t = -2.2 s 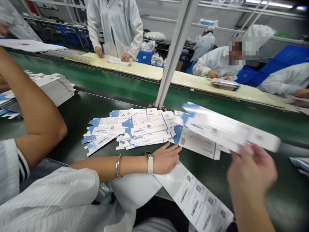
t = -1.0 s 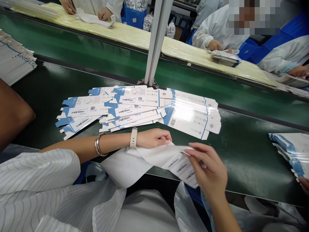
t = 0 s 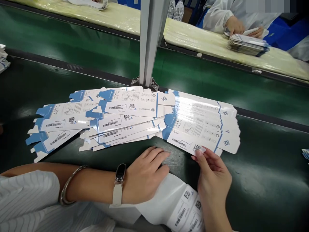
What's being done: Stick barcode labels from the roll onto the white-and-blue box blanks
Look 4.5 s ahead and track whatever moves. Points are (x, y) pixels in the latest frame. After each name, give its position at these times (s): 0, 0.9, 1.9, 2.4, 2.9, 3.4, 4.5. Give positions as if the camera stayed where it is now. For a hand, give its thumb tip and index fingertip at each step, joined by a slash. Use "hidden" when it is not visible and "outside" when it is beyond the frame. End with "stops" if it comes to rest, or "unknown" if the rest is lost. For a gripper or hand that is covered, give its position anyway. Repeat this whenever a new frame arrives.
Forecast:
barcode label backing strip: (164, 201) (165, 189) (165, 187) (164, 186) (161, 193) (162, 185) (153, 183)
white barcode label: (188, 144) (185, 139) (183, 139) (184, 140) (185, 139) (101, 93) (101, 93)
left hand: (160, 173)/(163, 172) (157, 159)/(161, 161) (158, 159)/(161, 160) (158, 158)/(161, 158) (164, 161)/(168, 150) (158, 157)/(161, 156) (166, 153)/(167, 153)
right hand: (198, 153)/(204, 149) (195, 146)/(202, 143) (194, 146)/(200, 143) (194, 146)/(199, 142) (154, 155)/(169, 131) (203, 158)/(220, 151) (191, 197)/(182, 180)

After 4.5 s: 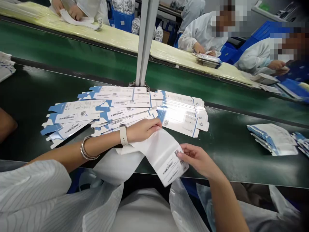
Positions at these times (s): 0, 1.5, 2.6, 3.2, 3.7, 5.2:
barcode label backing strip: (154, 150) (157, 154) (160, 152) (159, 150) (160, 149) (179, 162)
white barcode label: (171, 162) (224, 145) (175, 127) (175, 126) (175, 126) (173, 126)
left hand: (160, 127)/(161, 129) (163, 134)/(159, 137) (158, 139)/(156, 141) (158, 138)/(155, 140) (160, 137)/(156, 140) (186, 144)/(182, 138)
right hand: (178, 149)/(173, 146) (235, 149)/(239, 142) (181, 127)/(186, 126) (180, 126)/(185, 124) (180, 126)/(184, 125) (193, 133)/(203, 129)

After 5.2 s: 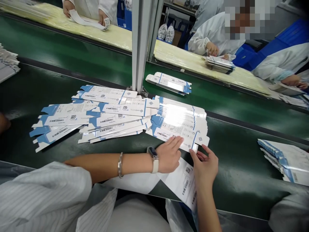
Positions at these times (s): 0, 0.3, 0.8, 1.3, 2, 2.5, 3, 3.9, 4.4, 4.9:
barcode label backing strip: (169, 180) (166, 191) (156, 186) (151, 168) (154, 165) (155, 184) (160, 180) (151, 173) stops
white-and-blue box blank: (179, 133) (179, 134) (197, 122) (122, 109) stops
white barcode label: (169, 137) (168, 135) (177, 122) (109, 112) stops
white barcode label: hidden hidden hidden (167, 173) (189, 172) (181, 143) (175, 142) stops
white barcode label: hidden hidden hidden hidden hidden (179, 192) (179, 184) (169, 174) stops
left hand: (179, 161)/(177, 153) (181, 174)/(180, 167) (172, 175)/(172, 169) (168, 149)/(160, 151) (163, 149)/(159, 153) (157, 162)/(160, 158) (160, 161)/(159, 159) (149, 157)/(149, 158) (150, 156)/(150, 157) (151, 154)/(150, 154)
right hand: (190, 149)/(201, 146) (189, 148)/(200, 146) (207, 142)/(218, 143) (173, 169)/(173, 151) (205, 191)/(208, 189) (187, 147)/(192, 145) (182, 147)/(185, 145) (181, 145)/(186, 144) stops

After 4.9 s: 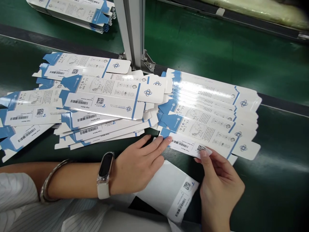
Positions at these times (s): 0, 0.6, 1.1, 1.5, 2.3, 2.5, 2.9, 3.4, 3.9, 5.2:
barcode label backing strip: (157, 192) (151, 197) (150, 189) (146, 196) (127, 229) outside outside (137, 178) (147, 204) (144, 183)
white-and-blue box blank: (205, 136) (205, 136) (202, 140) (180, 127) (137, 101) stops
white barcode label: (191, 146) (191, 145) (187, 140) (170, 132) (124, 110) stops
white barcode label: (183, 199) (182, 202) (182, 204) (182, 212) outside outside outside (241, 169) (190, 142) (186, 137)
left hand: (156, 164)/(155, 162) (158, 163)/(161, 156) (153, 159)/(156, 156) (158, 169)/(158, 165) outside/(165, 218) outside outside/(167, 220) (161, 152)/(157, 148) (162, 175)/(161, 171) (151, 158)/(152, 157)
right hand: (202, 153)/(207, 149) (156, 169)/(169, 141) (211, 163)/(238, 157) unknown

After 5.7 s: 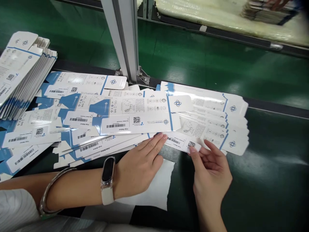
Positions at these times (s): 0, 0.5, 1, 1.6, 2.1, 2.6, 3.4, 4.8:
barcode label backing strip: (150, 193) (147, 197) (177, 202) outside (94, 230) outside outside hidden
white-and-blue box blank: (203, 136) (201, 138) (198, 129) (200, 134) (203, 189) (262, 216) hidden hidden
white barcode label: (182, 142) (184, 141) (183, 132) (186, 163) (189, 194) hidden hidden hidden
bunch of barcoded box blanks: (87, 124) (87, 124) (87, 124) (87, 124) (87, 124) (87, 124) (87, 124) (89, 141)
fanned stack of plain box blanks: (208, 117) (208, 117) (208, 117) (213, 134) (207, 205) hidden hidden hidden
left hand: (156, 164)/(157, 162) (162, 164)/(161, 160) (207, 192)/(205, 188) (86, 212)/(89, 205) (78, 205)/(86, 198) (70, 207)/(80, 199) unknown
right hand: (193, 150)/(207, 143) (216, 160)/(226, 151) (219, 158)/(223, 147) (171, 141)/(191, 107) (184, 200)/(194, 187) outside outside/(72, 198) (50, 124)/(74, 112)

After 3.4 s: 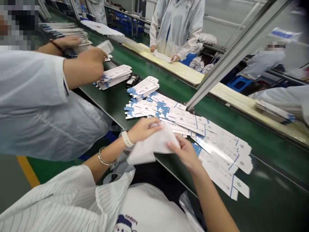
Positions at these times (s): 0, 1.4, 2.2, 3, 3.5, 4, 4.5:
bunch of barcoded box blanks: (163, 115) (155, 124) (152, 134) (153, 134) (150, 134) (146, 142) (177, 96)
left hand: (159, 126)/(155, 127) (131, 138)/(132, 139) (119, 132)/(122, 133) (149, 125)/(149, 121) (148, 127)/(146, 127) (145, 140)/(143, 128) (156, 124)/(156, 111)
right hand: (172, 140)/(170, 131) (150, 107)/(155, 108) (138, 116)/(141, 120) (140, 113)/(145, 115) (173, 116)/(176, 110) (160, 137)/(171, 131) (189, 103)/(190, 99)

